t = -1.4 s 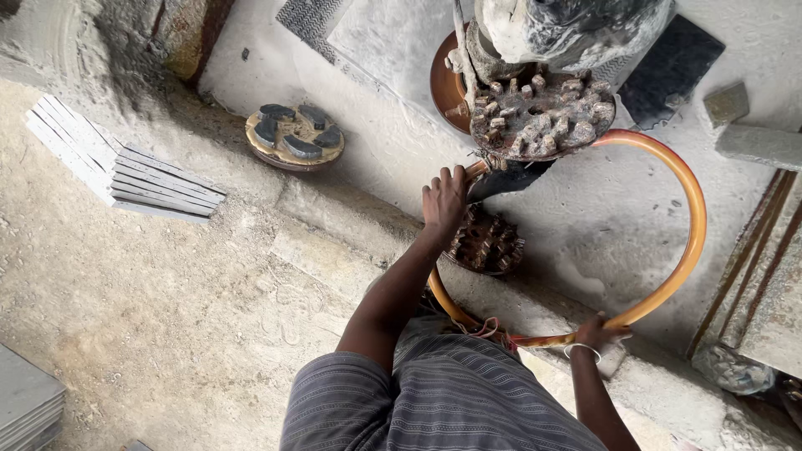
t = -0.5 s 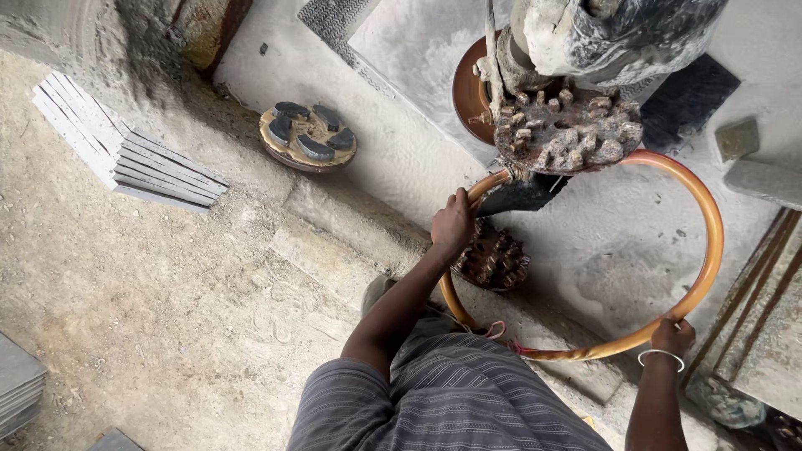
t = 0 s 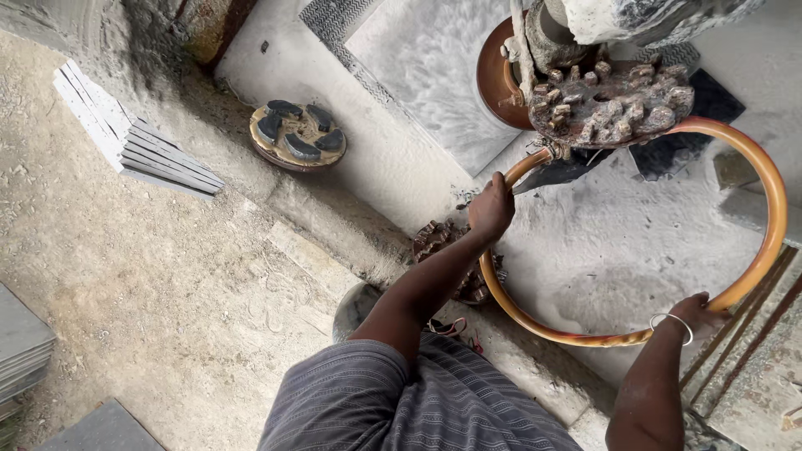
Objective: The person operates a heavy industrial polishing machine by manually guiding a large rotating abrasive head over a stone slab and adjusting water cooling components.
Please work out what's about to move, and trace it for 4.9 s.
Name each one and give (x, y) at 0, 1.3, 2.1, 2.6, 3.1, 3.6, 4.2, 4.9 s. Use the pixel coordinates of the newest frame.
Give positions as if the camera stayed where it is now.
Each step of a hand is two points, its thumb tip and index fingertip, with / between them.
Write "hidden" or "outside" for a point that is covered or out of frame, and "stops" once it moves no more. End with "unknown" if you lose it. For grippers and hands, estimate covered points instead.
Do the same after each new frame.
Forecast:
stone polishing machine with orange loop handle: (609, 113) (536, 117) (459, 118) (510, 66) (598, 5) outside outside outside
left hand: (511, 187)/(499, 186) (420, 172)/(421, 165) (353, 159)/(348, 148) (389, 104)/(387, 104) (473, 58)/(471, 57) (489, 3)/(482, 2) outside outside
right hand: (712, 290)/(744, 310) (605, 293)/(604, 302) (562, 272)/(567, 279) (601, 224)/(606, 234) (665, 195)/(678, 205) (655, 168)/(666, 180) (650, 126)/(660, 136) (723, 113)/(742, 123)

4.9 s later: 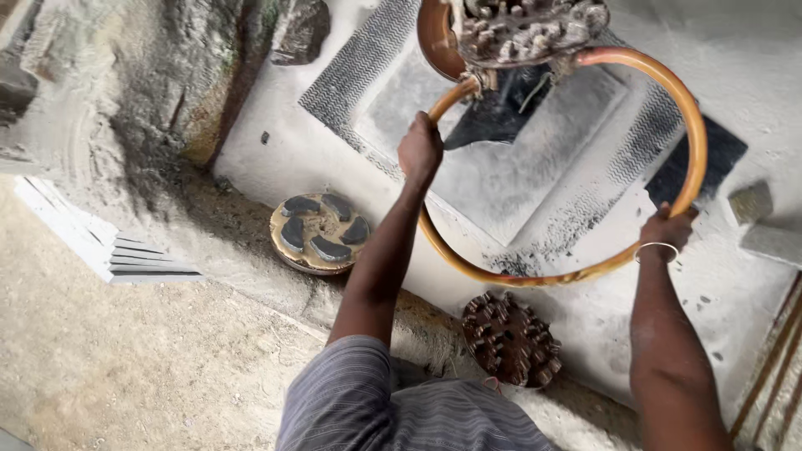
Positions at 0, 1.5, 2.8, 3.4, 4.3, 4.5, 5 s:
stone polishing machine with orange loop handle: (531, 38) (481, 102) (562, 143) (532, 132) (470, 107) (478, 107) (509, 129)
left hand: (431, 124)/(426, 123) (380, 165)/(364, 170) (482, 211)/(465, 221) (453, 189)/(432, 201) (379, 147)/(359, 157) (384, 148)/(366, 159) (415, 175)/(398, 186)
right hand: (663, 201)/(685, 208) (565, 303)/(583, 310) (666, 315)/(678, 326) (631, 308)/(646, 319) (466, 310)/(484, 303) (466, 350)/(485, 316) (510, 367)/(530, 343)

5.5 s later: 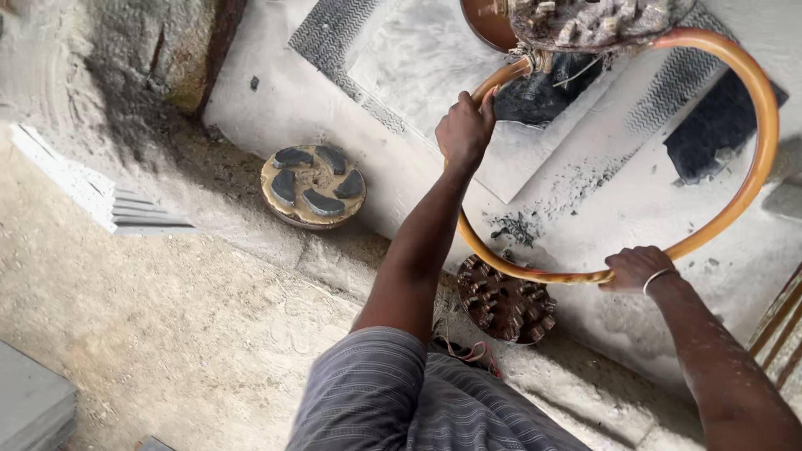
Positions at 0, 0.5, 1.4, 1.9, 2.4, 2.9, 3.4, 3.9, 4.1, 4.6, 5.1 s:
stone polishing machine with orange loop handle: (591, 23) (613, 12) outside outside outside (505, 8) (553, 34) (545, 46) (531, 44) (520, 26) (513, 10)
left hand: (491, 93)/(472, 106) (515, 87)/(493, 106) (396, 2)/(377, 25) outside/(366, 8) (387, 13)/(372, 39) (419, 93)/(395, 78) (451, 121)/(432, 102) (444, 128)/(426, 118) (434, 125)/(413, 116) (423, 92)/(406, 89) (429, 54)/(414, 52)
right hand: (603, 286)/(614, 272) (636, 275)/(638, 268) (510, 221)/(517, 223) (484, 209)/(499, 207) (504, 230)/(516, 227) (537, 264)/(548, 258) (570, 287)/(576, 283) (563, 304)/(572, 299) (553, 301)/(558, 294) (534, 270)/(539, 266) (532, 240)/(545, 234)

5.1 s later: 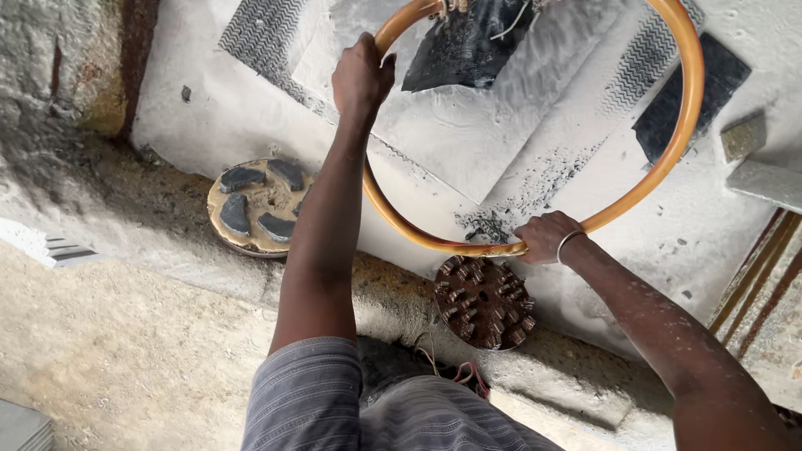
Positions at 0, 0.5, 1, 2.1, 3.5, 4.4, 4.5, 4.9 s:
stone polishing machine with orange loop handle: (486, 3) (488, 5) (482, 15) (425, 161) (355, 70) outside outside outside
left hand: (391, 58)/(372, 56) (389, 46)/(372, 52) (360, 76)/(341, 84) (281, 230)/(260, 228) (213, 134)/(189, 144) outside outside outside
right hand: (516, 257)/(530, 248) (523, 250)/(537, 244) (510, 276)/(516, 272) (475, 343)/(487, 336) (507, 244)/(526, 236) (563, 96)/(584, 90) (570, 77)/(592, 70) (597, 30)/(621, 19)

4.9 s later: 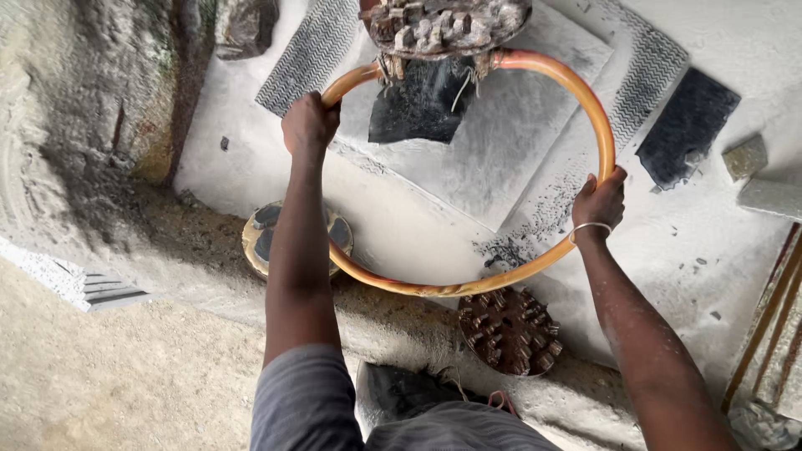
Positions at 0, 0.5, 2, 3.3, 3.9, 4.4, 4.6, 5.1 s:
stone polishing machine with orange loop handle: (445, 28) (459, 6) (563, 124) (595, 130) (513, 104) (458, 70) (448, 68) (466, 87)
left hand: (339, 100)/(323, 111) (354, 66)/(340, 67) (467, 232)/(453, 235) (519, 223)/(497, 235) (423, 180)/(399, 190) (364, 138)/(343, 151) (355, 134)/(335, 146) (368, 157)/(349, 173)
right hand: (592, 177)/(612, 170) (603, 149)/(624, 144) (734, 258)/(755, 256) (707, 312)/(735, 327) (506, 367)/(512, 338) (457, 333)/(477, 323) (446, 334)/(466, 323) (464, 346)/(484, 329)

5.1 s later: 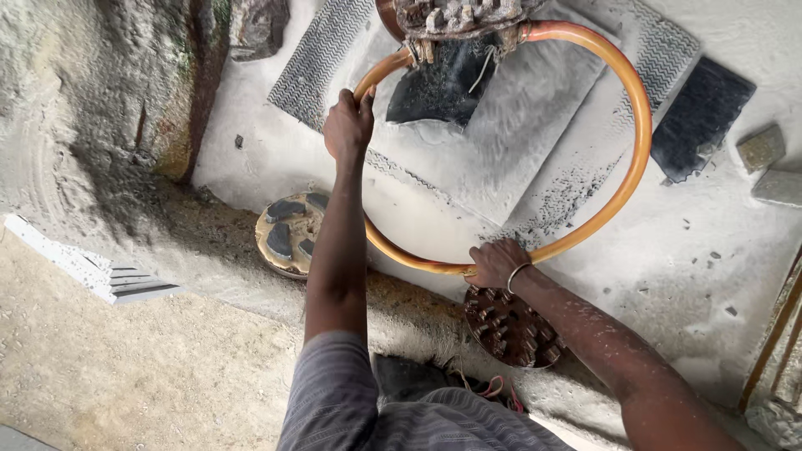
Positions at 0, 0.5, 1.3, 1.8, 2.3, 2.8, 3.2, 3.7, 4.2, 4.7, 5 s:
stone polishing machine with orange loop handle: (466, 16) (504, 82) (586, 119) (561, 104) (501, 63) (495, 25) (492, 9) (477, 11) (485, 14) (503, 52) (503, 80)
left hand: (373, 92)/(355, 111) (420, 160)/(406, 173) (505, 213)/(486, 221) (474, 187)/(454, 198) (415, 136)/(395, 150) (404, 107)/(382, 118) (399, 83)/(379, 92) (391, 69)/(372, 78) (392, 75)/(380, 82) (409, 130)/(397, 133) (412, 164)/(396, 166)
right hand: (469, 279)/(488, 264) (533, 326)/(542, 305) (627, 365)/(630, 355) (585, 354)/(588, 349) (518, 312)/(529, 313) (495, 287)/(507, 280) (485, 271)/(493, 266) (471, 262)/(485, 256) (485, 260)/(499, 250) (512, 298)/(521, 285) (513, 326)/(522, 305)

